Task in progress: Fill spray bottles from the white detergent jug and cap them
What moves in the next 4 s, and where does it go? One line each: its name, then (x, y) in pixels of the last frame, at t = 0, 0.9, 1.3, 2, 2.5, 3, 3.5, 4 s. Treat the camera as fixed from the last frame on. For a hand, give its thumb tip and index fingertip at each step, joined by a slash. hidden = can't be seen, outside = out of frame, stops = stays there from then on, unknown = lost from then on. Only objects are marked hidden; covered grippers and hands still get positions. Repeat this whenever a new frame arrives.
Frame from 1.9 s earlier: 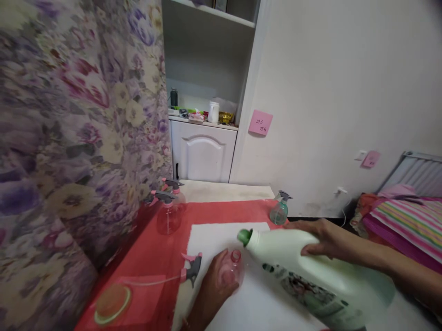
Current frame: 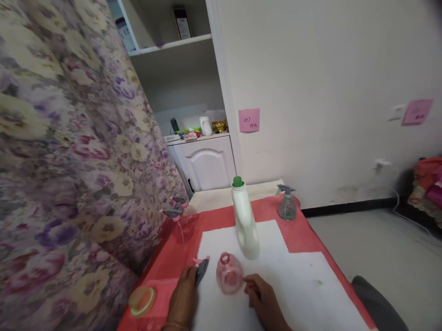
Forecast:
grey and pink spray head: (201, 268) (176, 241) (189, 238) (222, 240) (218, 244) (222, 247) stops
left hand: (189, 284)/(200, 268) (186, 252)/(186, 242) (197, 250)/(201, 247) (225, 249)/(224, 243) (223, 255)/(222, 247) (225, 258)/(225, 251) (224, 261)/(223, 250) (223, 265)/(223, 251)
right hand: (248, 291)/(243, 283) (248, 292)/(243, 286) (249, 291)/(243, 285) (248, 292)/(243, 286) (247, 292)/(242, 285) (247, 291)/(243, 286) (233, 268)/(229, 255) (227, 265)/(220, 256)

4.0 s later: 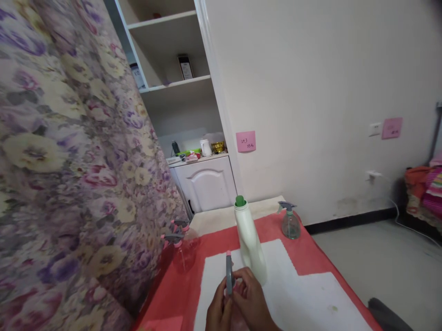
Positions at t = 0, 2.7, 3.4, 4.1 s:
clear pink bottle: (238, 311) (238, 301) (240, 308) (239, 309)
right hand: (236, 294)/(229, 283) (228, 288)/(228, 282) (230, 288)/(231, 277) (233, 293)/(230, 276)

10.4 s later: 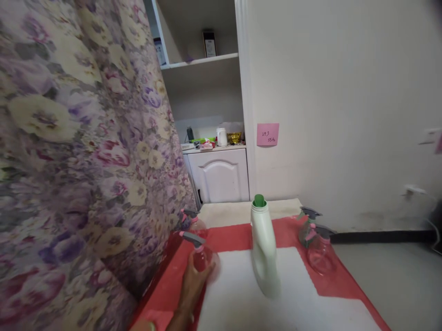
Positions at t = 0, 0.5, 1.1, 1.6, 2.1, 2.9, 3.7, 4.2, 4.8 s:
clear pink bottle: (205, 263) outside outside outside outside outside outside outside outside
grey and pink spray head: (193, 240) (258, 316) (262, 317) (261, 319) (261, 322) (265, 325) (264, 328) stops
left hand: (211, 262)/(201, 251) outside/(268, 324) unknown

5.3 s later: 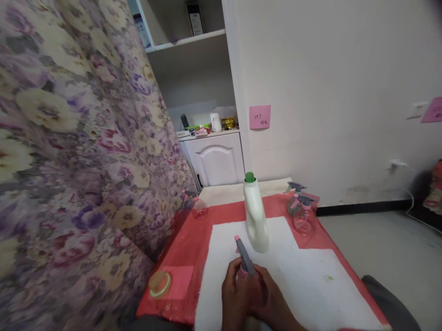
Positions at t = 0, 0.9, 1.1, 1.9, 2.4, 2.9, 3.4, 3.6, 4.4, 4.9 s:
white detergent jug: (256, 215) (256, 215) (256, 215) (256, 215) (256, 215) (256, 215) (256, 215) (255, 217) (282, 241) (293, 268)
clear pink bottle: (253, 290) (251, 291) (251, 291) (252, 291) (248, 275) (232, 262) stops
grey and pink spray head: (244, 257) (226, 253) (220, 254) (210, 252) (208, 256) stops
left hand: (249, 269)/(247, 261) (234, 262)/(233, 252) (229, 262)/(227, 250) (205, 261)/(212, 256) (199, 265)/(206, 255) (209, 262)/(213, 251) (233, 280)/(226, 248) (233, 275)/(228, 247) stops
right hand: (249, 311)/(251, 266) (250, 309)/(251, 267) (250, 307)/(251, 268) (252, 312)/(252, 269) (251, 297)/(250, 256) (232, 281)/(235, 245) (262, 233)/(266, 225) (251, 224)/(255, 220) (277, 231)/(281, 232) (277, 259)/(267, 240)

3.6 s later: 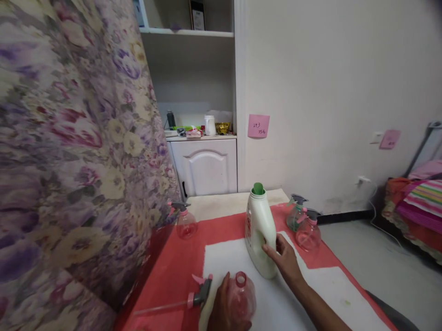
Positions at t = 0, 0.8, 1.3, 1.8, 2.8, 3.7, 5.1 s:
white detergent jug: (261, 234) (301, 263) (332, 301) (332, 291) (333, 283) (330, 280) (331, 276)
left hand: (241, 316)/(231, 275) (244, 312)/(233, 277) (242, 312)/(232, 276) (243, 316)/(234, 277) (244, 316)/(235, 277) (248, 288)/(248, 274) (245, 285)/(247, 274)
right hand: (264, 244)/(266, 238) (304, 253)/(306, 254) (324, 296)/(302, 267) (318, 292)/(289, 259) (312, 280)/(286, 251) (312, 279)/(285, 249) (309, 272)/(281, 248)

